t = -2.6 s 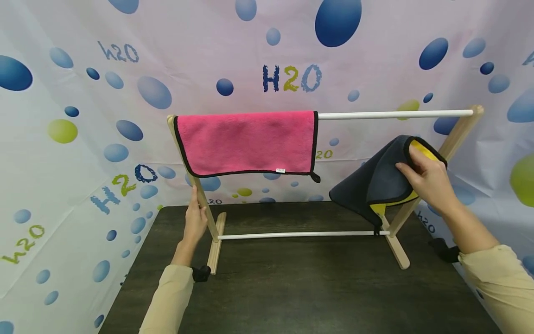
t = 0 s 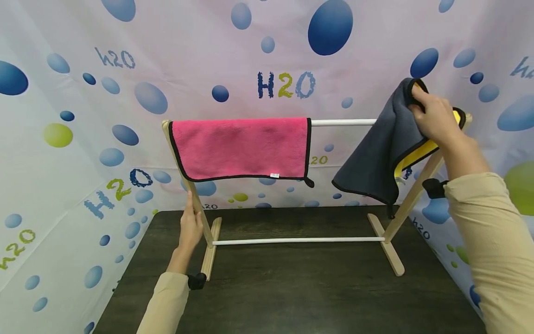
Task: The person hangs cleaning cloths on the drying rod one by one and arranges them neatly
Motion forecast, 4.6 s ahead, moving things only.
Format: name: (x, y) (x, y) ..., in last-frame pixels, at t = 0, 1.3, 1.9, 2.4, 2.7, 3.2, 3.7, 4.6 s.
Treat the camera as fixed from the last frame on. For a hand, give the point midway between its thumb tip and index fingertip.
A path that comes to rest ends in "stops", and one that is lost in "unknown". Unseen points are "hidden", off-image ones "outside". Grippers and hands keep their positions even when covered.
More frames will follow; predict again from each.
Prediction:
left hand: (193, 202) (221, 216) (267, 217) (295, 219) (310, 219) (332, 217) (342, 210) (346, 191)

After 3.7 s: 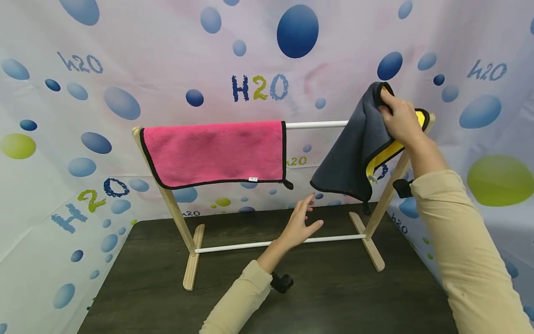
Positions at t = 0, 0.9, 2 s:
left hand: (319, 208) (321, 190) (318, 171)

